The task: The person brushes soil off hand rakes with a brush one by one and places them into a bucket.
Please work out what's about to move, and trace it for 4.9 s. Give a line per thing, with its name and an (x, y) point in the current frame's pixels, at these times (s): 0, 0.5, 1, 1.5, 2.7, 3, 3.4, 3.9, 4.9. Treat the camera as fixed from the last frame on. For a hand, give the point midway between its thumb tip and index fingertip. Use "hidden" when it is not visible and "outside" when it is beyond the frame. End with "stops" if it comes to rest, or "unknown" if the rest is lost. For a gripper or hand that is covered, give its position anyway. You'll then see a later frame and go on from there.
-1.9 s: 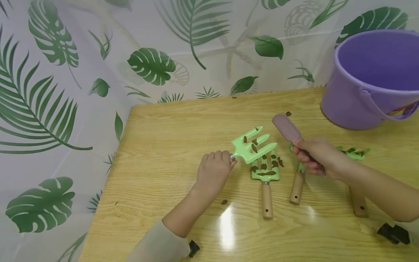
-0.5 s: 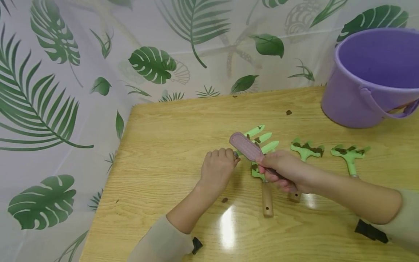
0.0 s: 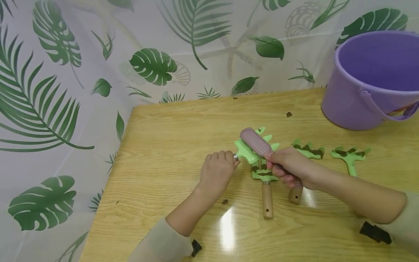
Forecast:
green hand fork with wooden handle: (244, 152) (244, 154) (243, 153) (243, 151) (242, 150) (242, 147) (249, 139) (271, 111) (359, 67)
mauve cleaning brush: (268, 147) (281, 140) (291, 135) (270, 147) (289, 141) (299, 139) (315, 139) (349, 146) hidden
left hand: (238, 158) (236, 160) (236, 159) (237, 157) (235, 156) (235, 154) (241, 148) (261, 126) (335, 67)

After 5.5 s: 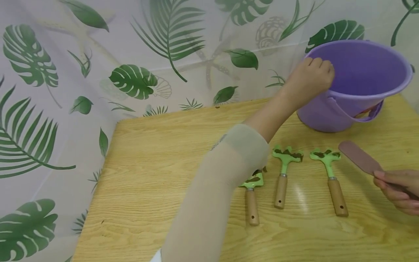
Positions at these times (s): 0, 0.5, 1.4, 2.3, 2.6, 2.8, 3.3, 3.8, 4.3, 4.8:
green hand fork with wooden handle: (251, 185) (251, 185) (251, 185) (250, 184) (246, 180) (245, 179) (243, 177) (242, 176) (244, 172) (244, 171)
mauve cleaning brush: (371, 166) (364, 162) (352, 156) (335, 156) (333, 158) (330, 159) (323, 160) (305, 161) (269, 164) (255, 167)
left hand: (322, 73) (278, 120) (241, 173) (253, 198) (255, 194) (254, 188) (243, 177) (241, 178) (242, 175) (243, 173)
right hand: (372, 175) (366, 171) (353, 164) (338, 165) (335, 167) (333, 168) (327, 169) (315, 170) (281, 172) (268, 174)

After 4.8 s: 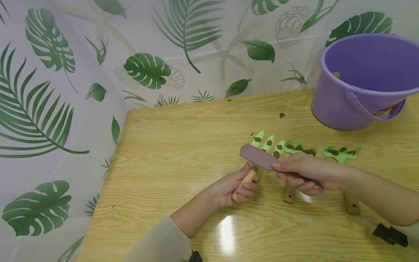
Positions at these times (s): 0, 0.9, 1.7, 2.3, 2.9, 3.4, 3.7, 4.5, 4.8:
mauve cleaning brush: (269, 162) (278, 150) (291, 144) (281, 148) (267, 163) (271, 161) (274, 159) (276, 152) (282, 148)
right hand: (282, 169) (285, 159) (294, 152) (288, 157) (279, 171) (282, 169) (285, 167) (286, 160) (289, 156)

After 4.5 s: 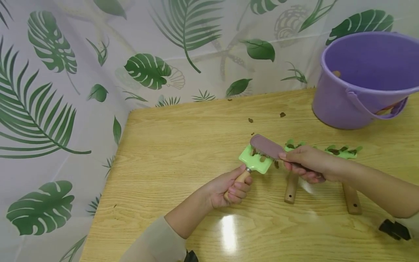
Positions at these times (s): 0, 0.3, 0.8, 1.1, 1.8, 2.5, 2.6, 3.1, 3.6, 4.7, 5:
green hand fork with wooden handle: (253, 164) (253, 166) (249, 166) (249, 165) (252, 165) (253, 166) (252, 166) (251, 168) (245, 166) (239, 155) (242, 154)
mauve cleaning brush: (276, 151) (282, 147) (294, 138) (288, 140) (272, 158) (275, 152) (277, 150) (286, 143) (289, 141) (280, 142) (265, 150)
left hand: (250, 169) (250, 170) (246, 170) (246, 169) (249, 169) (249, 171) (248, 171) (247, 174) (245, 175) (235, 162) (237, 160)
right hand: (286, 159) (289, 155) (296, 147) (292, 150) (281, 166) (285, 162) (285, 160) (290, 154) (292, 150) (282, 153) (270, 159)

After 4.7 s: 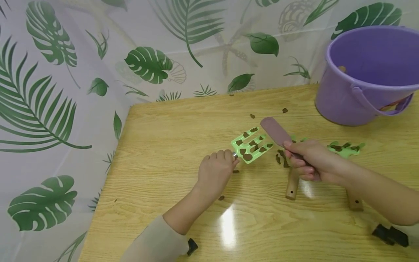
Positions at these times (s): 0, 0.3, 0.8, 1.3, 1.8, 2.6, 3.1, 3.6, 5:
mauve cleaning brush: (283, 139) (268, 146) (256, 157) (258, 156) (261, 156) (276, 149) (288, 139) (279, 143) (256, 154)
right hand: (285, 149) (272, 156) (262, 164) (264, 165) (268, 166) (281, 158) (290, 149) (282, 155) (262, 163)

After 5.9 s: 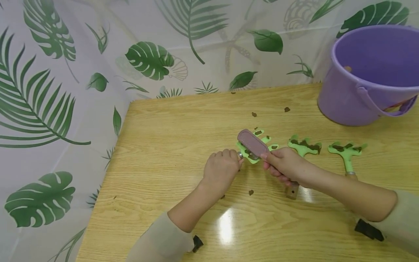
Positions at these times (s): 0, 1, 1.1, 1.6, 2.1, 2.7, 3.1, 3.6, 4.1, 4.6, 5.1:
mauve cleaning brush: (261, 150) (282, 134) (279, 136) (268, 153) (259, 153) (258, 153) (258, 154) (263, 153) (278, 140) (269, 147) (256, 150)
right hand: (267, 160) (283, 145) (281, 147) (274, 163) (265, 163) (263, 162) (266, 165) (269, 161) (279, 150) (274, 157) (263, 160)

